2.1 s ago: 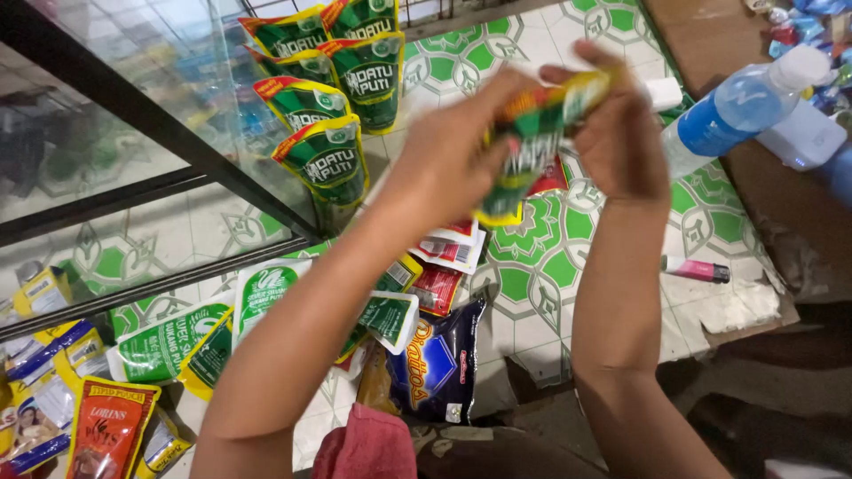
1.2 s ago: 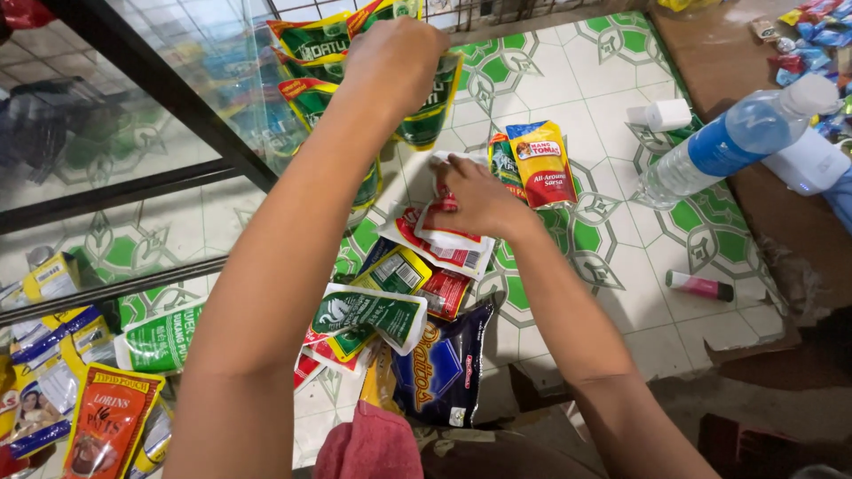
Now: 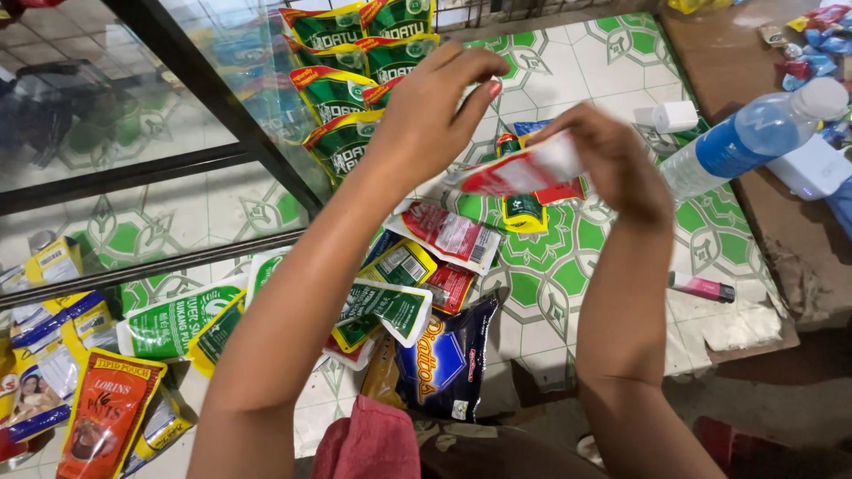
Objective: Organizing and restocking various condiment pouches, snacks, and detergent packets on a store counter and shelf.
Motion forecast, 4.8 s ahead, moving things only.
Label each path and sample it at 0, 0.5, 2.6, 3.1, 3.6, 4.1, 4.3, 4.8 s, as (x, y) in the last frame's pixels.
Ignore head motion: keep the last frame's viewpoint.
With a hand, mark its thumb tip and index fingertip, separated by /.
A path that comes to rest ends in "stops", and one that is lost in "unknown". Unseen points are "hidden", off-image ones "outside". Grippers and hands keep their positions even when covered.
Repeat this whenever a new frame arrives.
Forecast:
red Silver Swan soy sauce pouch: (522, 170) (504, 119) hidden hidden hidden (461, 33) stops
red Silver Swan soy sauce pouch: (446, 234) (446, 234) (446, 234) (446, 234) (446, 234) (407, 254) (408, 250) (446, 237)
left hand: (492, 91)/(497, 70) (432, 99)/(436, 107) unknown
right hand: (562, 152)/(540, 145) (609, 86)/(571, 75) (656, 96)/(650, 68) (603, 138)/(609, 108) (546, 165)/(552, 132) (433, 284)/(411, 221) (440, 286)/(411, 218) (473, 221)/(461, 198)

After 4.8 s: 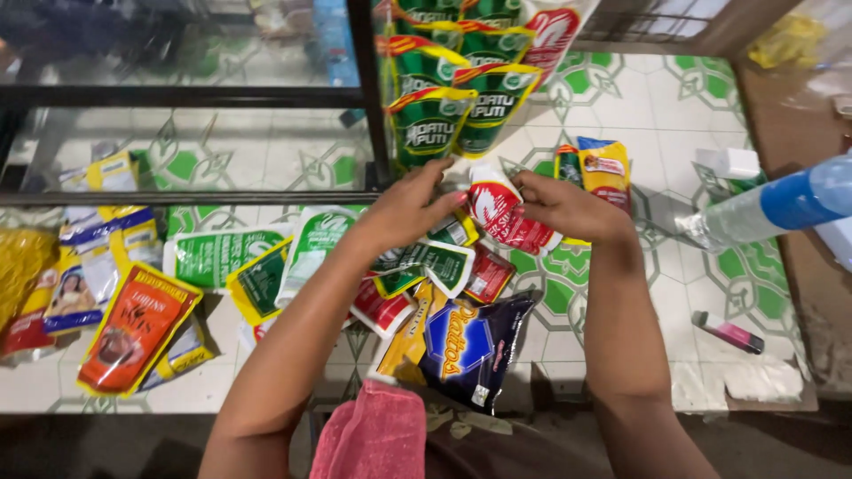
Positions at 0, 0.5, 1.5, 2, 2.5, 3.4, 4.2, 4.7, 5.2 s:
red Silver Swan soy sauce pouch: (503, 213) (532, 191) (665, 81) (573, 81) (577, 74) (589, 50) stops
large green-white Silver Swan vinegar pouch: (314, 250) (314, 250) (314, 250) (314, 250) (326, 256) (349, 268) (326, 257) (496, 172) (563, 138)
small dark green Silver Swan pouch: (429, 262) (429, 262) (429, 262) (429, 262) (429, 262) (450, 247) (428, 253) (444, 254) (463, 254)
left hand: (460, 205)/(455, 166) (529, 150)/(515, 149) unknown
right hand: (519, 211)/(511, 187) (534, 216)/(517, 176) (639, 140)/(668, 110) (632, 160)/(648, 125) (566, 188)/(562, 150) (480, 263)/(472, 220) (466, 271)/(451, 234) (485, 215)/(478, 166) (533, 181)/(555, 118)

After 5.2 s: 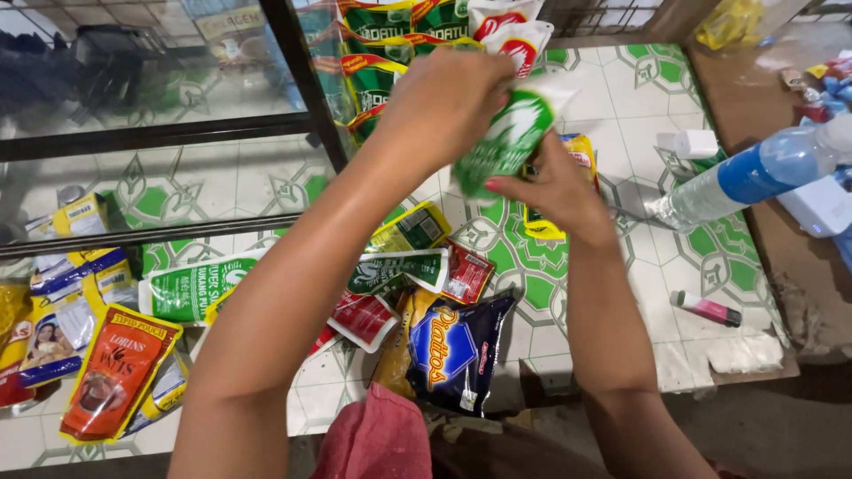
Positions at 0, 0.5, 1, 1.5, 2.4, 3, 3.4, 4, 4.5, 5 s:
large green-white Silver Swan vinegar pouch: (509, 138) (538, 121) (514, 111) (509, 99) stops
small dark green Silver Swan pouch: (399, 271) (399, 271) (399, 271) (399, 271) (428, 242) (453, 176) (468, 189) (495, 183) (462, 171) (426, 158)
left hand: (504, 96)/(506, 84) (540, 69)/(544, 68) (496, 79)/(507, 72) (483, 116)/(491, 100) (411, 258)/(416, 236) (430, 206)/(424, 187) (411, 198)/(410, 219) (467, 198)/(485, 188) (422, 129)/(418, 125) (410, 147)/(409, 127)
right hand: (489, 183)/(503, 118) (519, 164)/(543, 126) (493, 193)/(508, 147) (479, 197)/(485, 169) (461, 227)/(455, 216) (507, 147)/(512, 156) (517, 135)/(505, 152) (490, 152)/(475, 156) (445, 220)/(436, 201) (492, 201)/(498, 178)

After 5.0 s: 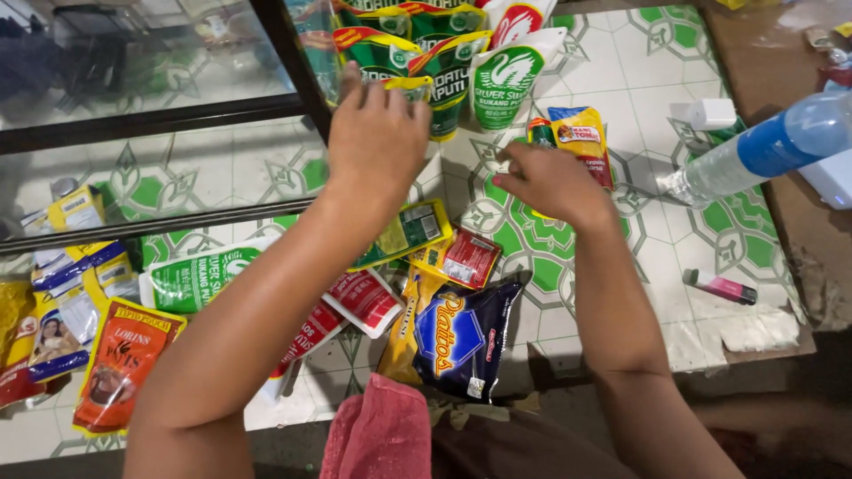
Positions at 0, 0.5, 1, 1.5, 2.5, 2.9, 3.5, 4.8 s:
small dark green Silver Swan pouch: (412, 150) (376, 133) stops
small green-yellow Datu Puti pouch: (399, 234) (402, 232) (393, 183) (391, 176) (386, 164) stops
Mang Tomas sauce pouch: (459, 255) (459, 255) (459, 255) (411, 246) (514, 191) (431, 217) (412, 213) (439, 180)
Piattos chip bag: (453, 333) (453, 333) (453, 333) (453, 333) (453, 333) (453, 333) (453, 333) (425, 317)
left hand: (400, 133)/(398, 112) (380, 275)/(384, 222) (394, 170)/(390, 156) (404, 166)/(409, 154) (425, 207)/(439, 164) (406, 225)/(393, 207) (381, 222)/(369, 201) (400, 339)/(374, 258)
right hand: (490, 188)/(496, 162) (425, 253)/(410, 218) (435, 205)/(425, 189) (433, 278)/(433, 223) (529, 212)/(513, 179) (444, 226)/(435, 203) (456, 246)/(456, 219) (492, 281)/(490, 215)

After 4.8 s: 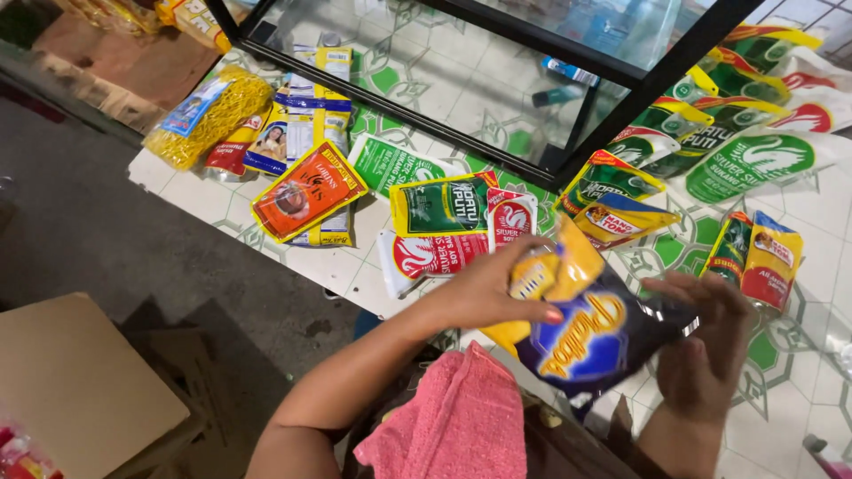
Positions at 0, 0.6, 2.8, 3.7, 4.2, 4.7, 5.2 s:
Piattos chip bag: (586, 323) (111, 109) hidden hidden hidden hidden hidden
Mang Tomas sauce pouch: (772, 261) (772, 261) (772, 261) (809, 251) (700, 255) (677, 284) (758, 287)
small Datu Puti budget pack pouch: (728, 250) (728, 250) (728, 250) (769, 258) (682, 287) (661, 287) (671, 293)
left hand: (554, 327)/(554, 249) (113, 149)/(21, 135) (400, 177)/(391, 120) (495, 246)/(505, 202) (494, 242)/(505, 199) (566, 295)/(592, 268) (613, 354)/(649, 318)
right hand: (679, 332)/(707, 277) (641, 301)/(657, 281) (615, 331)/(623, 329) (737, 248)/(804, 245) (661, 278)/(703, 264) (661, 284)/(696, 277) (767, 291)/(775, 280)

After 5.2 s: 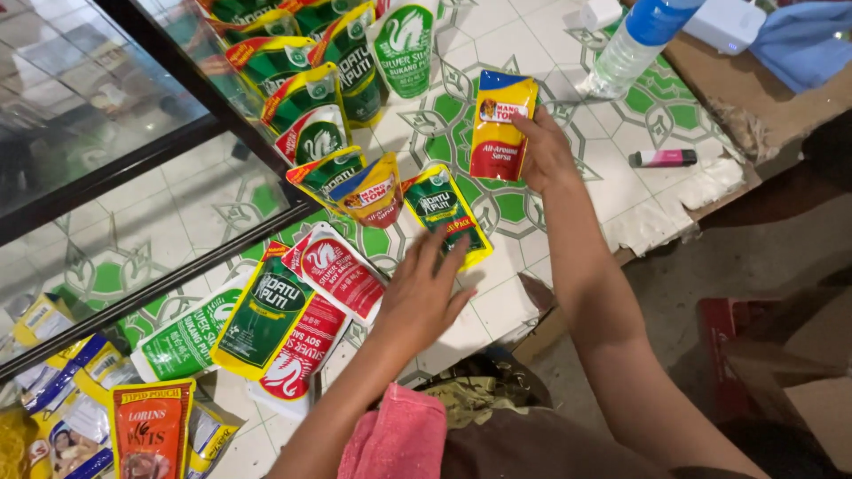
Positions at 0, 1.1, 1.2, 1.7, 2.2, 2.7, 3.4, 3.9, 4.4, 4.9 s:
Mang Tomas sauce pouch: (502, 125) (493, 127) (499, 117) (448, 116) (401, 106) (414, 96) (430, 76) stops
small Datu Puti budget pack pouch: (446, 216) (497, 265) (497, 265) (497, 265) (501, 260) (510, 269) (541, 215) (536, 191) (489, 102) (413, 113)
left hand: (472, 289)/(463, 238) (494, 203)/(463, 159) (500, 136)/(468, 88) (417, 81)/(423, 64) (371, 32)/(365, 32) (381, 43)/(373, 37) (522, 214)/(507, 200) (518, 169)/(503, 162) (374, 252)/(355, 234) (420, 285)/(375, 269)
right hand: (514, 116)/(512, 101) (501, 102)/(495, 91) (501, 99)/(496, 88) (468, 141)/(462, 124) (507, 242)/(484, 197) (495, 212)/(490, 201) (539, 172)/(542, 140) (538, 211)/(507, 185) (487, 125)/(471, 96) (425, 137)/(417, 103)

